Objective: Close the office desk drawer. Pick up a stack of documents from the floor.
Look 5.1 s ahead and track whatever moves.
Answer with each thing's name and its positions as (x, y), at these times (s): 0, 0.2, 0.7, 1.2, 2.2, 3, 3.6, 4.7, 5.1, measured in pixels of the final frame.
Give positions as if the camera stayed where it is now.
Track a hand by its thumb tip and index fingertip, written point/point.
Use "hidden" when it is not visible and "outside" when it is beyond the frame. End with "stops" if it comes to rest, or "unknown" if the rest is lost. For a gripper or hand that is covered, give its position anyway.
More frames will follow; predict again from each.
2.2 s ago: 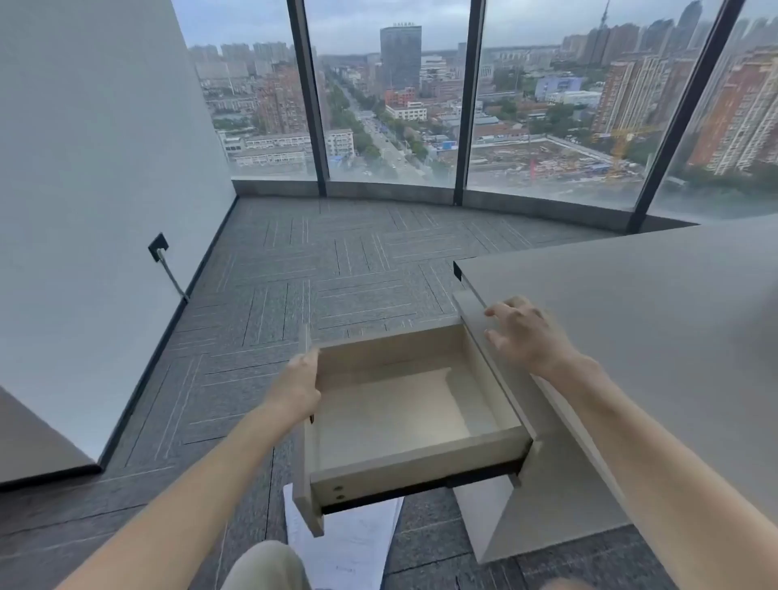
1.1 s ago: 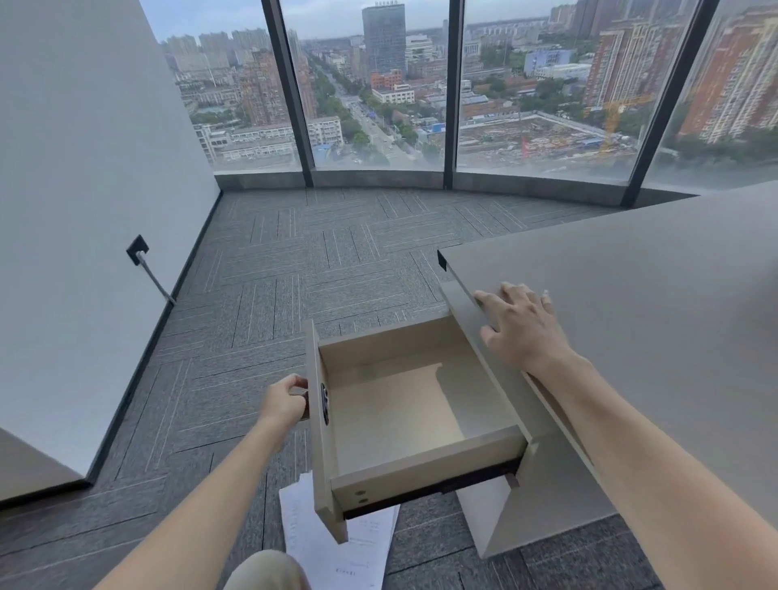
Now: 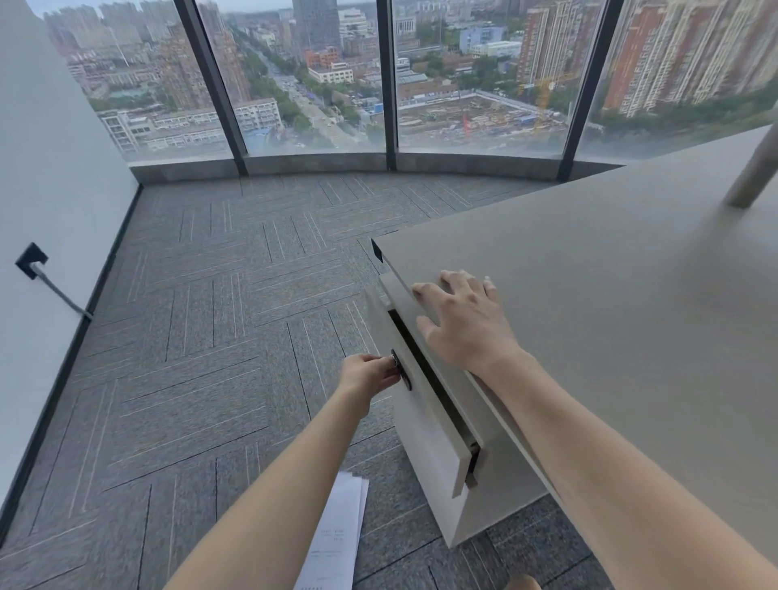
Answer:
beige desk drawer with black lock: (416, 387) (420, 379) (420, 372) (398, 377) stops
stack of white documents: (336, 538) (336, 538) (336, 538) (336, 538) (336, 538) (336, 538) (336, 538) (324, 556) (321, 557)
left hand: (395, 362)/(395, 364) (410, 355)/(409, 361) (414, 355)/(413, 362) (413, 356)/(414, 363) (351, 375)/(353, 390) (92, 524)/(110, 504) (151, 526)/(145, 528) (252, 571)/(243, 572) (246, 574)/(247, 564)
right hand: (422, 315)/(414, 285) (421, 315)/(414, 286) (424, 314)/(416, 291) (424, 314)/(415, 290) (424, 324)/(420, 294) (224, 486)/(256, 422) (235, 487)/(254, 460) (337, 536)/(355, 512) (334, 536)/(349, 505)

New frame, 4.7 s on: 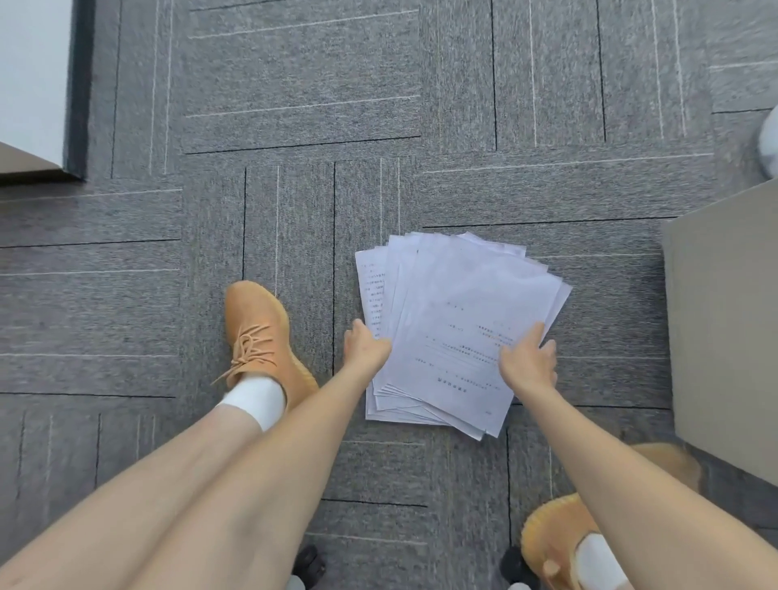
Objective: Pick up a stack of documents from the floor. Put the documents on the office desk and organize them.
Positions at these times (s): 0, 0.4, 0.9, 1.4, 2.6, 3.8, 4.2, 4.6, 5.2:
stack of white documents: (452, 331) (448, 329) (446, 331) (450, 337) (445, 314) hidden hidden hidden hidden
left hand: (382, 342)/(368, 332) (371, 337)/(373, 323) (392, 336)/(379, 327) (412, 344)/(398, 322) (395, 324)/(390, 286) unknown
right hand: (507, 349)/(538, 326) (502, 346)/(533, 313) (514, 338)/(510, 328) (509, 347)/(511, 335) (502, 329)/(504, 317) unknown

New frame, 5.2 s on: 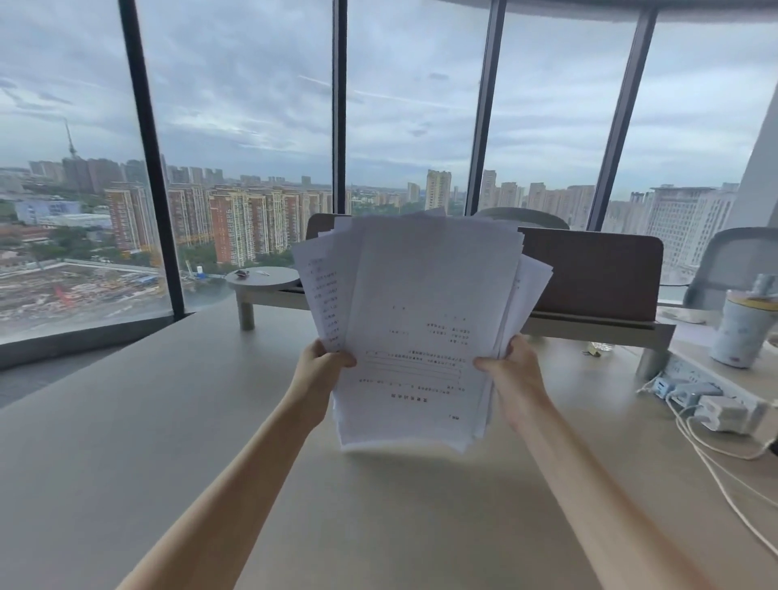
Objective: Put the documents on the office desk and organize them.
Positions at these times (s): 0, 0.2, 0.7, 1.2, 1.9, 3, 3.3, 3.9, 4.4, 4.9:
stack of white documents: (416, 331) (424, 340) (447, 366) (453, 378) (446, 375) (440, 370) (432, 379) (435, 364) (417, 367) (322, 377)
left hand: (352, 368)/(358, 346) (356, 379)/(362, 355) (388, 378)/(390, 351) (397, 375)/(400, 338) (407, 385)/(407, 385) (377, 392)/(381, 370) (368, 434)/(375, 410) (368, 426)/(369, 415) (354, 431)/(367, 414) (267, 437)/(283, 420)
right hand: (474, 368)/(480, 345) (484, 379)/(490, 354) (506, 386)/(510, 364) (512, 354)/(525, 322) (486, 385)/(496, 365) (496, 341)/(492, 339) (479, 386)/(480, 378) (475, 409)/(475, 386) (457, 412)/(455, 396) (385, 387)/(372, 372)

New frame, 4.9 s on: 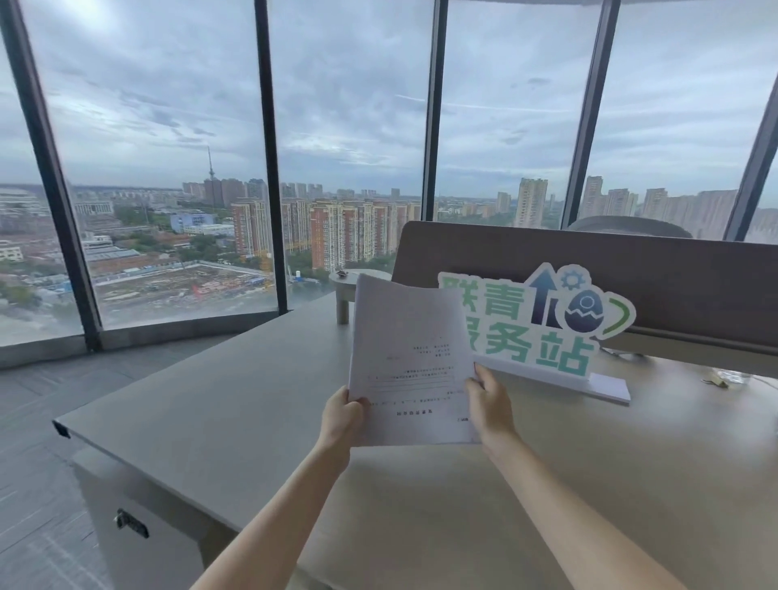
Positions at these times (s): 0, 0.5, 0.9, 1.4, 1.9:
stack of white documents: (411, 365) (345, 377) (330, 364) (325, 349) (324, 347)
left hand: (362, 410)/(376, 399) (295, 402)/(302, 405) (280, 371)/(285, 373) (273, 355)/(281, 360) (271, 349)/(279, 350)
right hand: (469, 382)/(457, 367) (394, 394)/(388, 398) (373, 376)/(372, 374) (358, 366)/(356, 358) (356, 364)/(348, 364)

